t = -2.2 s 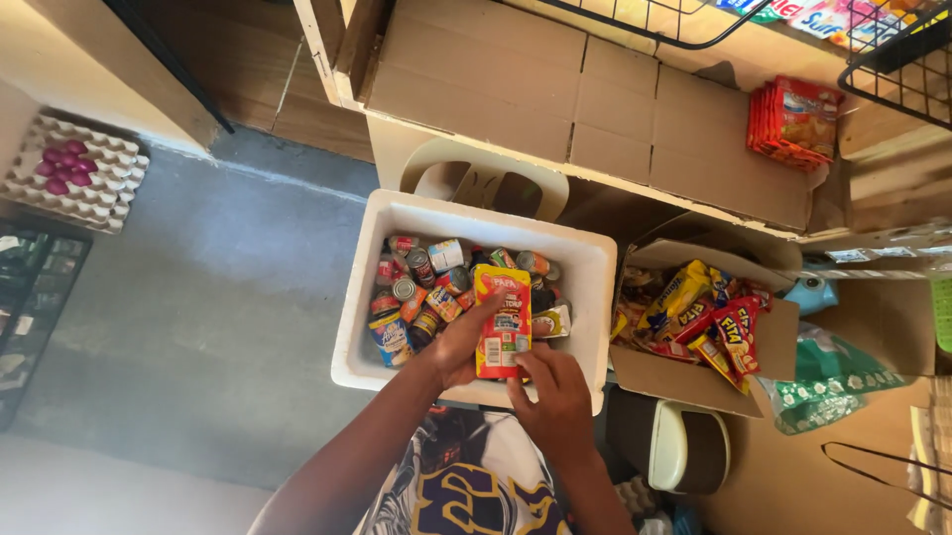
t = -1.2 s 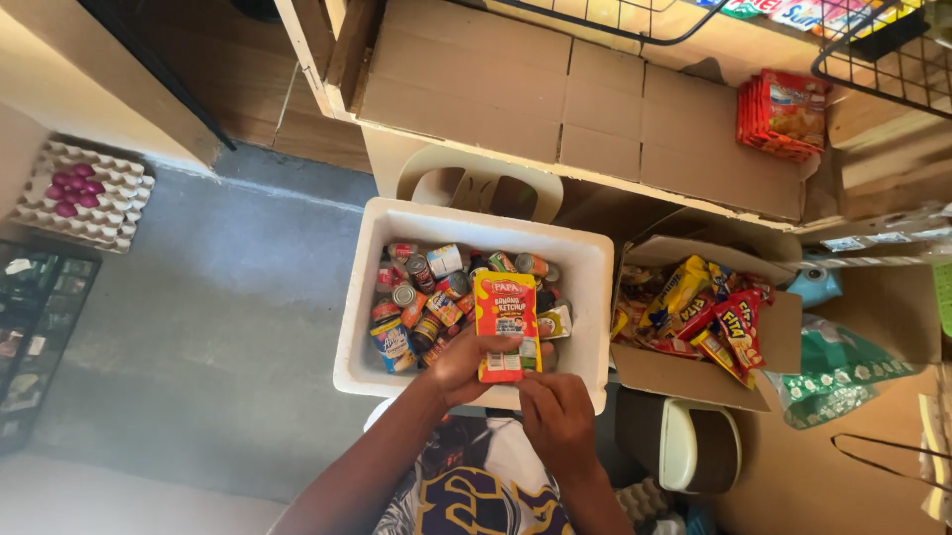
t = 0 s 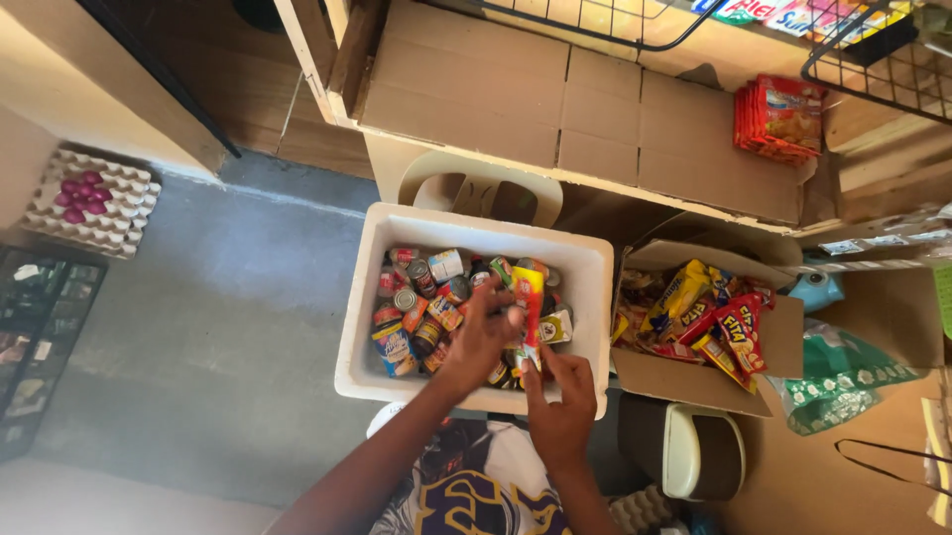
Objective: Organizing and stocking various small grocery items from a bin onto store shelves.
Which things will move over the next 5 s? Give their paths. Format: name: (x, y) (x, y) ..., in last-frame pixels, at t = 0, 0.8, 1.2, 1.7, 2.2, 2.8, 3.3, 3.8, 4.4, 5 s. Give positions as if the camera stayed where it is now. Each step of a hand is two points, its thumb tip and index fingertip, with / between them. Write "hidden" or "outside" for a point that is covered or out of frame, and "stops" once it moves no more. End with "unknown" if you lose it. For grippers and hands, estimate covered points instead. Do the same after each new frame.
red and yellow Papa banana ketchup pouch: (528, 314) (531, 333) (529, 338) (526, 338) (539, 339) (531, 352) (527, 339) (542, 353) (576, 349) (589, 353)
left hand: (511, 313)/(493, 280) (511, 340)/(505, 339) (496, 336)/(512, 333) (489, 334)/(496, 322) (490, 345)/(477, 317) (490, 333)/(488, 315) (482, 351)/(482, 331) (521, 369)/(519, 346) (593, 393)/(578, 356) (612, 402)/(597, 364)
right hand: (522, 370)/(535, 350) (571, 332)/(567, 329) (562, 348)/(560, 343) (562, 359)/(568, 342) (579, 342)/(562, 332) (586, 339)/(573, 340) (558, 348)/(551, 350) (575, 353)/(569, 351) (600, 394)/(589, 378) (612, 394)/(601, 383)

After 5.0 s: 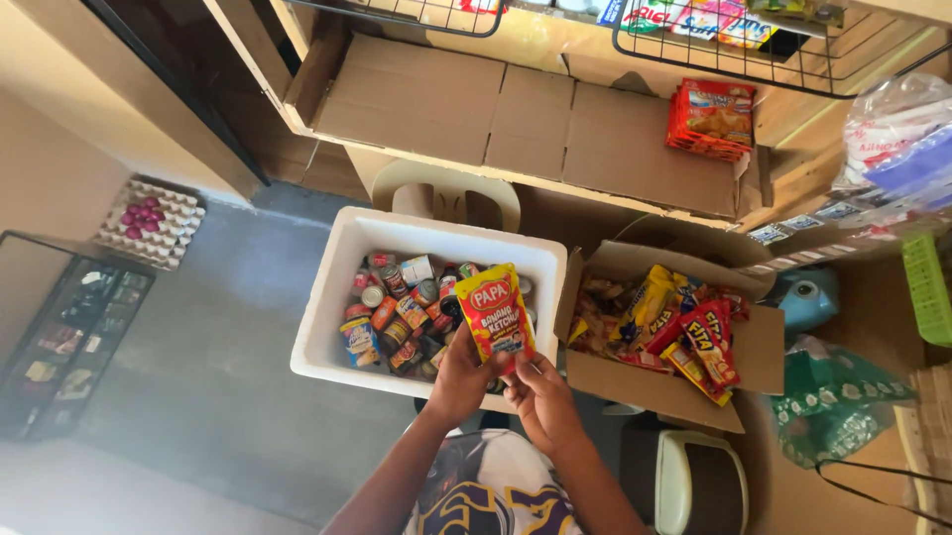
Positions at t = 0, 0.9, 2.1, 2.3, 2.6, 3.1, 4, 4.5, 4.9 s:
red and yellow Papa banana ketchup pouch: (498, 317) (456, 296) (380, 19) outside outside outside outside outside hidden
left hand: (510, 356)/(499, 322) (450, 331)/(456, 292) (340, 50)/(349, 17) outside outside outside outside outside outside/(401, 1)
right hand: (526, 359)/(521, 352) (475, 327)/(478, 316) (404, 81)/(429, 57) outside outside outside outside outside (511, 229)/(510, 224)

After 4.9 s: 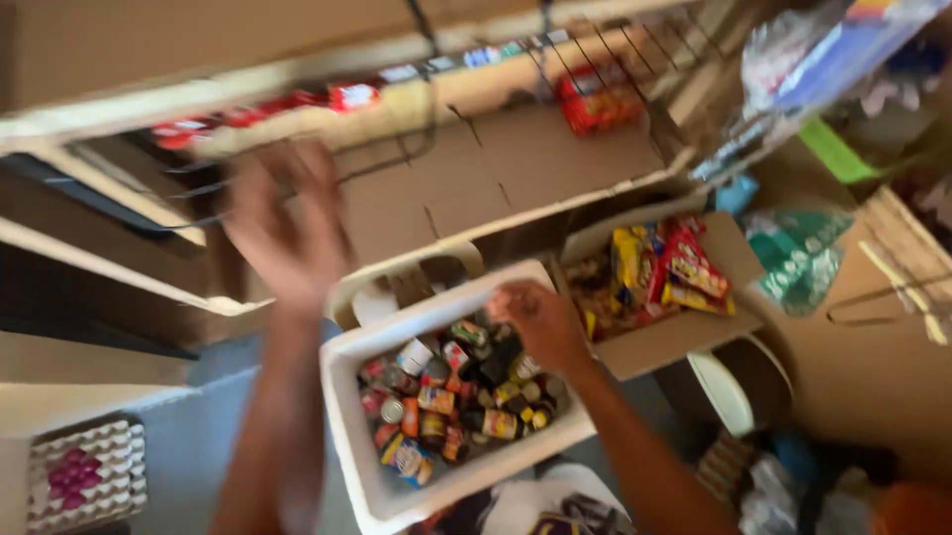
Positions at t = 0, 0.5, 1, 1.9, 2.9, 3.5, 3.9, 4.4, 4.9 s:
small red Ginisa seasoning sachet: hidden hidden hidden hidden (581, 357) (542, 378) (541, 394) (538, 403) (523, 403)
left hand: (305, 161)/(307, 183) (558, 339)/(555, 334) (574, 309)/(571, 301) (555, 304)/(534, 292) (577, 367)/(574, 373) (541, 387)/(540, 375) (538, 404)/(535, 411) (533, 416)/(533, 421) (518, 412)/(519, 412)
right hand: (507, 302)/(500, 296) (564, 355)/(560, 353) (605, 305)/(602, 296) (566, 320)/(565, 317) (596, 356)/(588, 345) (559, 386)/(554, 374) (560, 406)/(553, 393) (557, 411)/(556, 402) (542, 425)/(535, 403)

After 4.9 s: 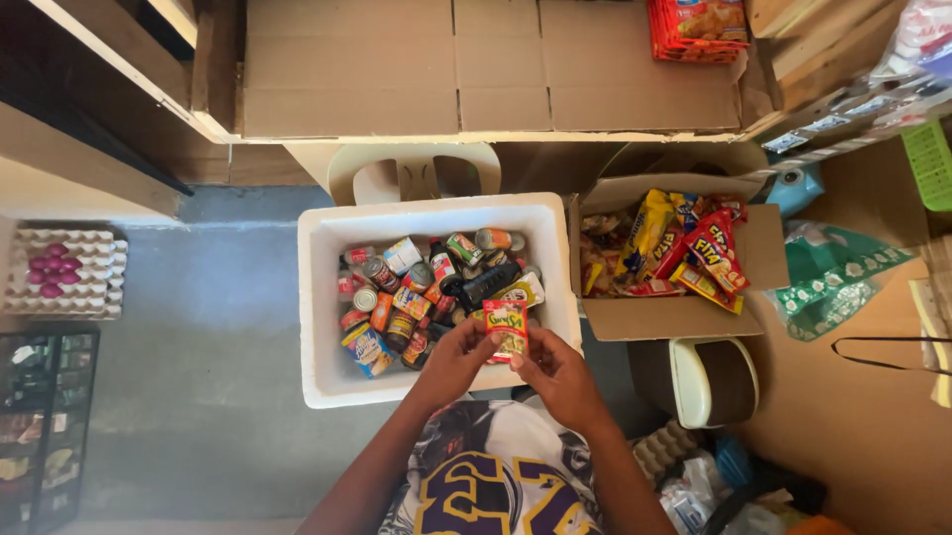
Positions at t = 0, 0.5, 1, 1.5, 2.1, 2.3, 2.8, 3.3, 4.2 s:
small red Ginisa seasoning sachet: (506, 331) (499, 333) (502, 331) (501, 333) (534, 318) (575, 284) (759, 65) hidden hidden
left hand: (498, 338)/(499, 339) (500, 346)/(505, 338) (492, 357)/(500, 330) (496, 342)/(493, 343) (536, 338)/(537, 326) (575, 290)/(568, 289) (770, 97)/(751, 10) outside outside
right hand: (518, 357)/(518, 335) (524, 346)/(523, 354) (518, 345)/(512, 335) (522, 350)/(518, 351) (557, 336)/(555, 325) (591, 305)/(592, 285) (768, 108)/(764, 80) outside outside

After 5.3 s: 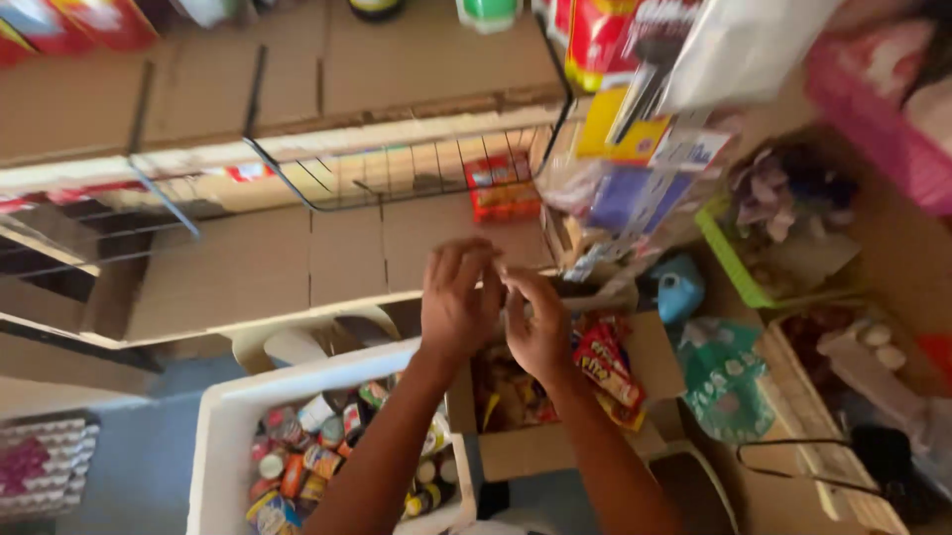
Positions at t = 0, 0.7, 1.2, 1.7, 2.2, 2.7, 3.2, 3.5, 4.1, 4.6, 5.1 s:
red and yellow Papa banana ketchup pouch: hidden (500, 402) (492, 400) (488, 440) (347, 491) (262, 503) (243, 516) (259, 508) (233, 514) (251, 511) (237, 515)
left hand: (489, 271)/(494, 253) (511, 408)/(502, 386) (490, 398)/(487, 382) (478, 431)/(475, 420) (331, 469)/(357, 460) (262, 502)/(289, 488) (244, 503)/(270, 496) (255, 512)/(285, 509) (255, 520)/(277, 511) (243, 508)/(277, 506) (233, 527)/(255, 487)
right hand: (512, 289)/(508, 270) (530, 407)/(529, 397) (491, 421)/(498, 375) (497, 453)/(490, 446) (372, 504)/(378, 502) outside/(308, 531) outside/(286, 533) outside outside outside outside/(294, 513)

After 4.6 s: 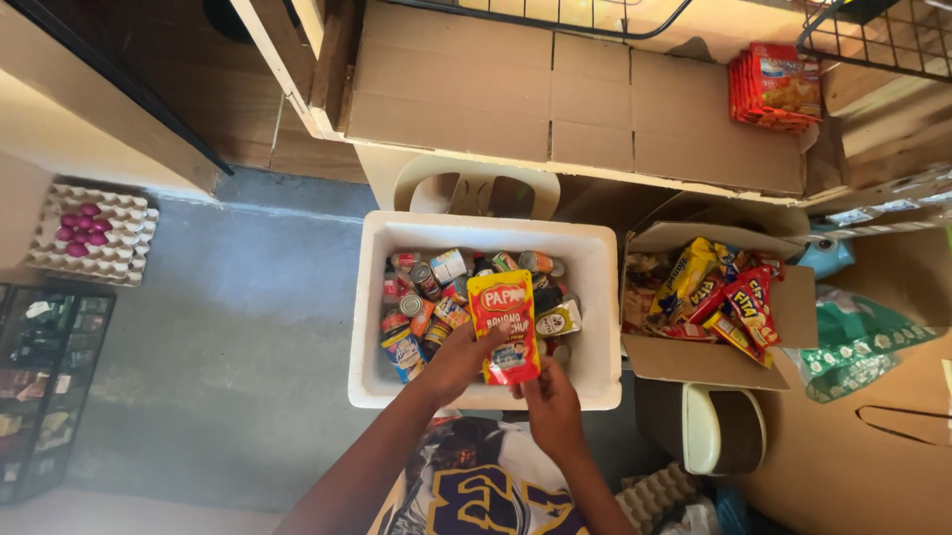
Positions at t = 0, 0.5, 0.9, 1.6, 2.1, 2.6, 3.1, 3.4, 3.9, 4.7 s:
red and yellow Papa banana ketchup pouch: (504, 327) (510, 328) (514, 324) (519, 321) (523, 320) (503, 322) (497, 337) (495, 346) (489, 333) (513, 317)
left hand: (502, 323)/(515, 330) (514, 338)/(512, 307) (511, 332)/(513, 308) (517, 352)/(518, 326) (514, 344)/(517, 327) (486, 320)/(515, 321) (484, 299)/(499, 305) (475, 294)/(493, 298) (486, 287)/(484, 291) (502, 321)/(502, 300)
right hand: (525, 376)/(521, 367) (520, 379)/(536, 342) (516, 379)/(528, 343) (536, 366)/(531, 351) (533, 362)/(534, 352) (506, 384)/(505, 359) (520, 374)/(516, 370) (522, 378)/(525, 383) (512, 370)/(517, 366) (503, 381)/(508, 364)

